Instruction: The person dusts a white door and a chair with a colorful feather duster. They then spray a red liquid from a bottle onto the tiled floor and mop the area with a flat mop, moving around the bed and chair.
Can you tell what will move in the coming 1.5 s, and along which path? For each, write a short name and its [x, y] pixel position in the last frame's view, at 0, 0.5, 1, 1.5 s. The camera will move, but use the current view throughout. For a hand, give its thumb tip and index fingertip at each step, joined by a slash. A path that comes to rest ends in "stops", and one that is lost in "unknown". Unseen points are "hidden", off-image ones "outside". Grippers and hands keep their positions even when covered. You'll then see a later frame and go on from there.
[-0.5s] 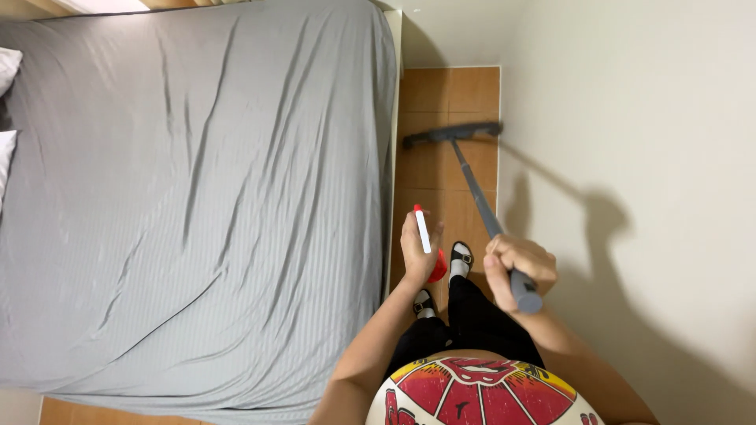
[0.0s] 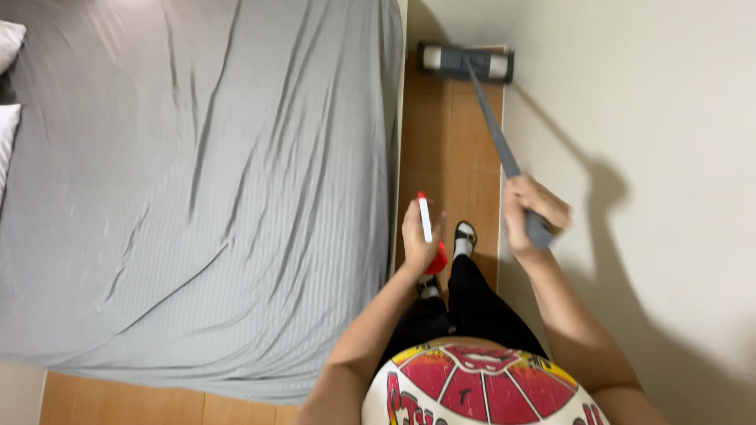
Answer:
gray flat mop: [488, 116] [464, 175] [485, 245] [526, 361]
red spray bottle with white trigger head: [431, 238] [437, 259] [439, 296] [445, 376]
left hand: [442, 213]/[429, 204] [451, 239]/[439, 226] [452, 276]/[441, 264] [456, 354]/[445, 342]
right hand: [512, 192]/[514, 205] [457, 249]/[466, 257] [513, 282]/[516, 299] outside

